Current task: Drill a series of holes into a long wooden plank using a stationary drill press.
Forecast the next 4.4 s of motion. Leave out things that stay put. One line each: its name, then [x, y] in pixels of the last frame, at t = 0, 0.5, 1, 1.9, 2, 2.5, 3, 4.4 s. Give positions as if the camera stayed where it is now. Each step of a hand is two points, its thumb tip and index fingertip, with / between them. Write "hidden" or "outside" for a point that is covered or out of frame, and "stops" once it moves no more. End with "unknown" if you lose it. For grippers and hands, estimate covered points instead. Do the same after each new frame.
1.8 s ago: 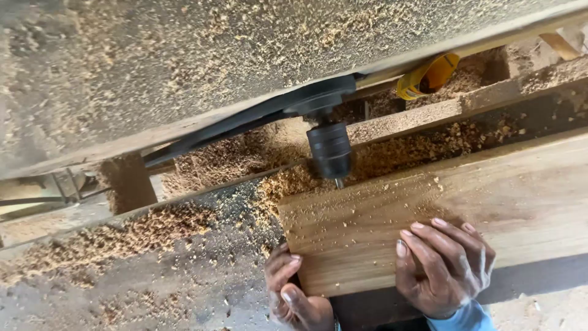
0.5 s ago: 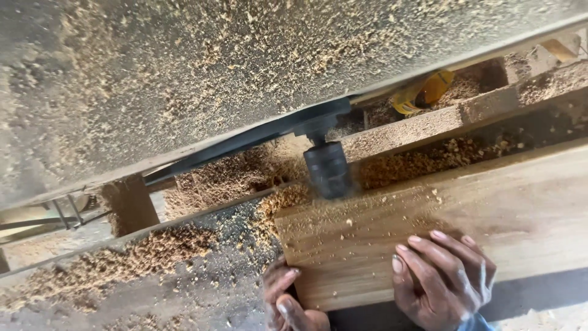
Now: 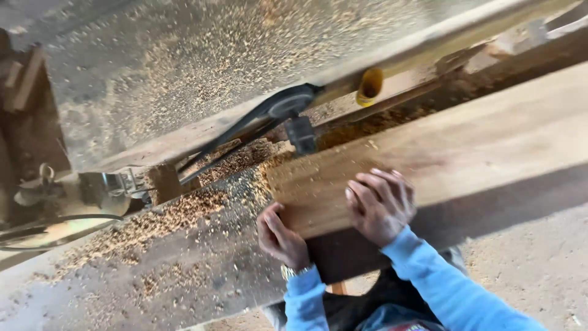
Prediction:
long light wooden plank: [423, 158] [458, 157] [406, 184] [423, 170] [426, 172] [426, 181] [421, 194] [364, 201]
left hand: [266, 214]/[278, 206] [266, 281]/[271, 280] outside outside outside [281, 191]/[273, 178] [281, 207]/[275, 194] [293, 249]/[258, 232]
right hand: [350, 189]/[352, 183] [359, 189]/[360, 182] [376, 183]/[375, 181] [340, 167]/[340, 148] [338, 166]/[341, 148] [338, 176]/[353, 166] [334, 189]/[346, 180] [340, 223]/[347, 194]

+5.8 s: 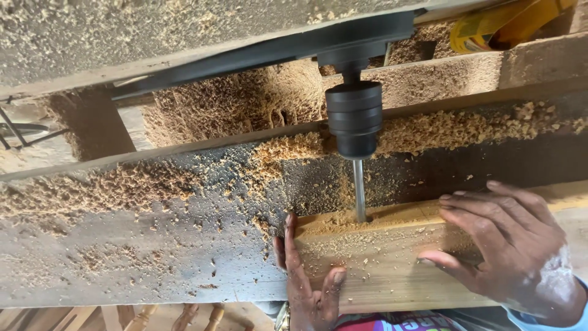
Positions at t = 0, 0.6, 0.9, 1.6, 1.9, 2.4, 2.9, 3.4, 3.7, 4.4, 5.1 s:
long light wooden plank: [482, 250] [506, 260] [521, 261] [548, 255] [549, 249] [564, 250] [570, 259] [583, 269] outside [559, 289] [490, 262]
left hand: [341, 267]/[287, 227] [346, 256]/[294, 212] [355, 254]/[300, 207] [358, 254]/[301, 199] [355, 247]/[295, 191] [360, 235]/[301, 177] [359, 227]/[300, 170] [357, 225]/[300, 169] [351, 187]/[331, 150] [341, 244]/[314, 211] [331, 273]/[315, 249]
right hand: [425, 257]/[449, 208] [449, 246]/[484, 211] outside outside outside outside outside [577, 249]/[567, 250] [557, 252]/[565, 253] [522, 297]/[542, 277] [448, 313]/[455, 272]

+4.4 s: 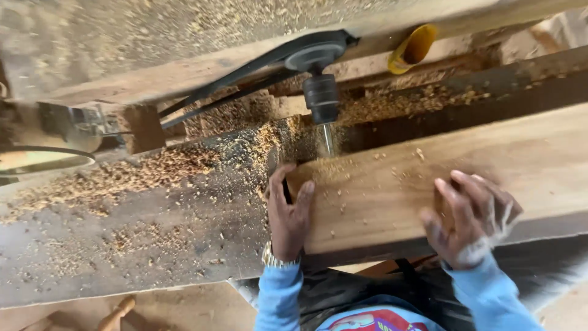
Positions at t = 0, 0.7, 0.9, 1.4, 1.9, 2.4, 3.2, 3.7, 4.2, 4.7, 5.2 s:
long light wooden plank: [450, 184] [422, 197] [420, 194] [415, 188] [415, 187] [416, 181] [413, 176] [413, 169] [414, 159] stops
left hand: [311, 185]/[291, 167] [307, 219]/[294, 204] [308, 222]/[293, 206] [304, 216]/[291, 201] [298, 206]/[286, 192] [297, 202]/[285, 188] [293, 186]/[279, 172] [291, 178]/[274, 157] [290, 162]/[276, 142] [288, 146]/[282, 133] [302, 156]/[280, 134]
right hand: [434, 200]/[444, 184] [406, 258]/[403, 215] [397, 255]/[402, 207] [393, 247]/[397, 203] [400, 243]/[397, 213] [395, 240]/[393, 203] [389, 237]/[387, 197] [389, 231]/[383, 191] [377, 222]/[380, 176] [400, 199]/[379, 172] [386, 207]/[376, 170]

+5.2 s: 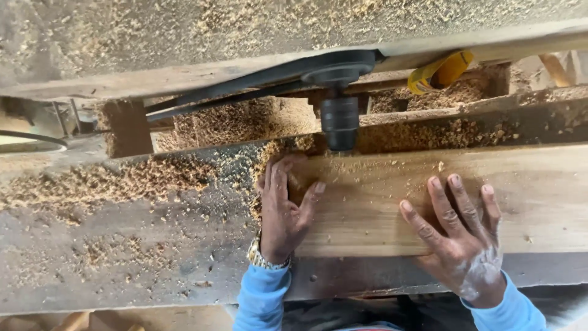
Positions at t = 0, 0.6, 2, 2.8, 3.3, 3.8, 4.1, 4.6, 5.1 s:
long light wooden plank: [455, 202] [450, 223] [444, 211] [462, 199] [467, 196] [465, 202] [459, 197] [463, 201] [461, 190]
left hand: [321, 183]/[298, 156] [322, 236]/[297, 214] [318, 205]/[307, 189] [329, 175]/[316, 158] [328, 171]/[318, 153] [314, 176]/[301, 155] [315, 298]/[307, 272] [160, 234]/[108, 259] [240, 272]/[222, 254]
right hand: [406, 244]/[403, 206] [396, 277]/[404, 240] [402, 267]/[407, 229] [408, 258]/[416, 210] [405, 254]/[415, 206] [406, 241]/[413, 201] [412, 244]/[419, 200] [408, 246]/[425, 201] [407, 234]/[421, 192]

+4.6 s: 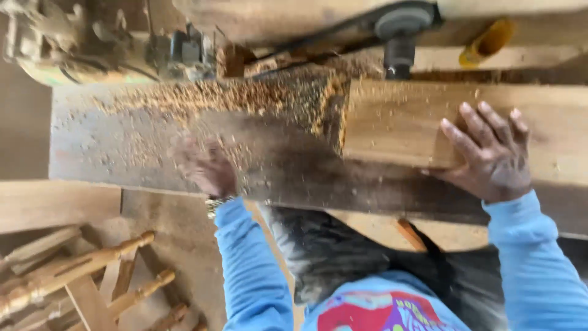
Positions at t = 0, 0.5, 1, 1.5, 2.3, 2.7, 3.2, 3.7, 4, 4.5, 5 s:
long light wooden plank: [482, 129] [484, 128] [484, 120] [498, 122] [522, 123] [511, 121] [489, 137] [468, 148] [468, 149] [467, 142] [465, 136]
left hand: [221, 138]/[184, 142] [277, 175]/[266, 158] [281, 172]/[269, 156] [286, 170]/[271, 157] [372, 81]/[371, 65] [378, 88]/[367, 74] [370, 126]/[354, 111] [359, 150]/[343, 135] [357, 158]/[342, 144] [357, 152]/[340, 138] [356, 144]/[340, 129]
right hand: [426, 174]/[447, 128] [427, 173]/[446, 128] [424, 166]/[441, 115] [428, 169]/[448, 114] [439, 171]/[461, 109] [435, 167]/[460, 105] [438, 179]/[448, 135] [421, 197]/[435, 161] [419, 196]/[432, 162] [422, 187]/[422, 162] [418, 181]/[419, 160]

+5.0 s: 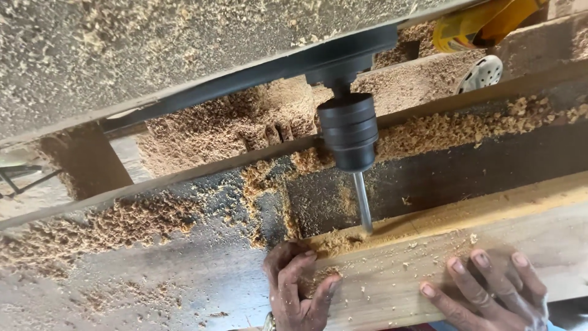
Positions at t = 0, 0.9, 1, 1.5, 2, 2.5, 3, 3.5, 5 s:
long light wooden plank: [489, 253] [513, 286] [516, 297] [552, 312] [548, 313] [541, 307] [536, 303] [534, 294] [540, 278]
left hand: [338, 280]/[309, 254] outside/[305, 314] outside/[307, 314] outside/[301, 315] outside/[305, 318] outside/[302, 317] outside/[302, 314] outside/[302, 307] outside/[300, 296]
right hand: [436, 326]/[428, 282] [440, 317]/[422, 289] [441, 324]/[421, 291] outside/[426, 299] outside/[429, 302] [443, 320]/[426, 297] [444, 316]/[426, 296] [445, 318]/[427, 288] [442, 310]/[430, 284]

